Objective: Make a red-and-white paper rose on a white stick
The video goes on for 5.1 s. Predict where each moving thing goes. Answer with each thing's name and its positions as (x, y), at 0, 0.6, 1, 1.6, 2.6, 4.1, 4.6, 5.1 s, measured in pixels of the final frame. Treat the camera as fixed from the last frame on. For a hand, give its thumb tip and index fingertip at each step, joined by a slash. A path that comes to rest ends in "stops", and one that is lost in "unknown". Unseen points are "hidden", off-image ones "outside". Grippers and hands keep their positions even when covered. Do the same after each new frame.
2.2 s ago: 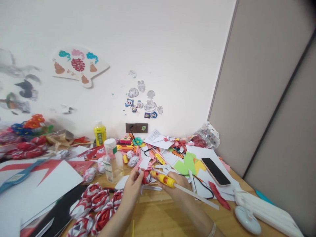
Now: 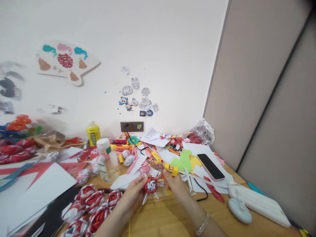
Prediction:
right hand: (164, 168)/(158, 179) (161, 169)/(157, 179) (159, 171)/(157, 179) stops

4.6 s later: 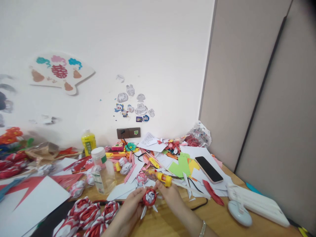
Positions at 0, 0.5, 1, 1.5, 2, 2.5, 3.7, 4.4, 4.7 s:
right hand: (155, 179)/(155, 187) (155, 180)/(155, 188) (155, 180)/(154, 188) (155, 181)/(153, 180) stops

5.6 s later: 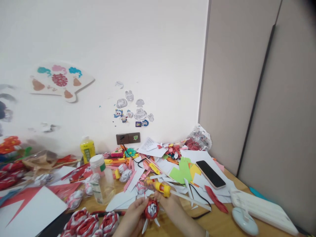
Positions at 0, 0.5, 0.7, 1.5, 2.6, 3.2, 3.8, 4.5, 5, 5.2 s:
red-and-white paper rose: (152, 209) (152, 208) (152, 207) (151, 206) (148, 188) (138, 181) stops
yellow hot glue gun: (160, 187) (162, 188) (163, 187) (163, 188) (169, 181) (161, 192) stops
left hand: (152, 199)/(152, 204) (152, 197)/(153, 200) (150, 195)/(153, 198) (150, 195)/(152, 197) (144, 188)/(139, 179) (132, 186)/(127, 188) stops
right hand: (154, 191)/(153, 187) (154, 192)/(155, 188) (156, 190)/(157, 186) (157, 190)/(156, 190) (162, 182)/(162, 187) (156, 198)/(160, 198) (154, 201)/(159, 201) stops

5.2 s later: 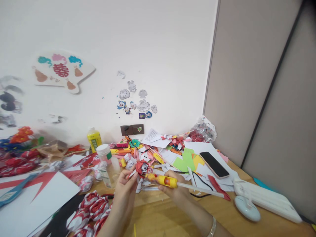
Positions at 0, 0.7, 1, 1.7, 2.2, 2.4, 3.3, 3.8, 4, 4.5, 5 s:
red-and-white paper rose: (143, 168) (142, 168) (142, 168) (142, 167) (141, 167) (141, 167) (154, 176) (154, 176) (154, 176) (145, 173) (143, 172)
yellow hot glue gun: (163, 180) (163, 180) (165, 181) (164, 181) (165, 181) (169, 177) (171, 170) (171, 171) (172, 170) (173, 174) (164, 181)
left hand: (137, 172)/(132, 173) (137, 172)/(132, 173) (137, 171)/(132, 173) (137, 172)/(131, 173) (136, 172)/(131, 173) (136, 172)/(132, 172) (156, 181)/(151, 174) (156, 181)/(150, 177) (156, 182)/(151, 174) (148, 178)/(143, 168) (145, 178)/(139, 169)
right hand: (158, 186)/(164, 185) (158, 185)/(166, 186) (158, 185)/(166, 187) (158, 186)/(166, 187) (160, 186)/(168, 187) (163, 181)/(168, 180) (161, 174)/(163, 162) (160, 175)/(163, 162) (160, 174)/(162, 164) (165, 178)/(165, 174) (158, 188)/(161, 184)

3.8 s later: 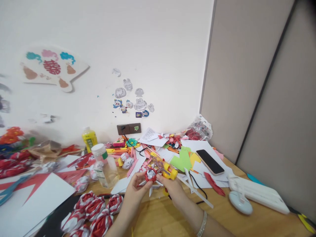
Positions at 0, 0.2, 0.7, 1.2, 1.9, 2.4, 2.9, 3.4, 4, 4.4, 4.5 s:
red-and-white paper rose: (151, 175) (151, 175) (142, 172) (140, 171) (141, 173) (140, 173) (142, 170) (142, 170) (145, 169) (150, 172) (151, 173)
yellow hot glue gun: (167, 169) (168, 168) (167, 173) (159, 180) (162, 184) (162, 181) (175, 163) (178, 160) (169, 170) (171, 164) (171, 164)
left hand: (153, 180)/(147, 176) (152, 181)/(148, 173) (145, 176)/(140, 167) (142, 177)/(136, 168) (144, 180)/(136, 171) (141, 178)/(134, 169) (140, 175)/(137, 167) (140, 173)/(136, 167) (145, 174)/(140, 165) (150, 179)/(145, 166) (150, 180)/(146, 167)
right hand: (156, 174)/(160, 161) (157, 173)/(159, 162) (162, 177)/(162, 173) (155, 186)/(158, 182) (154, 189)/(159, 180) (155, 189)/(162, 181) (170, 162)/(170, 167) (173, 158)/(172, 163) (176, 176)/(170, 163) (153, 182)/(153, 166) (153, 180)/(153, 166)

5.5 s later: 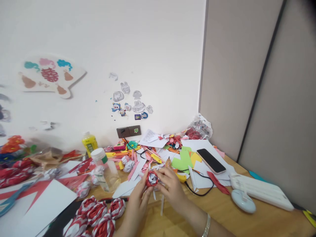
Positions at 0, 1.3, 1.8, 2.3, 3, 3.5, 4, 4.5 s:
red-and-white paper rose: (152, 178) (151, 181) (151, 185) (152, 182) (146, 175) (156, 195) (159, 197) (155, 191)
left hand: (153, 187)/(150, 172) (149, 189)/(146, 173) (150, 190)/(148, 174) (150, 189)/(148, 174) (149, 181)/(142, 173) (153, 184)/(153, 180) (158, 186)/(153, 186) (151, 183)/(149, 177)
right hand: (154, 183)/(150, 170) (155, 189)/(151, 170) (158, 188)/(153, 170) (156, 188)/(151, 171) (154, 177)/(155, 178) (155, 181)/(156, 183) (156, 177)/(156, 176) (156, 181)/(156, 178)

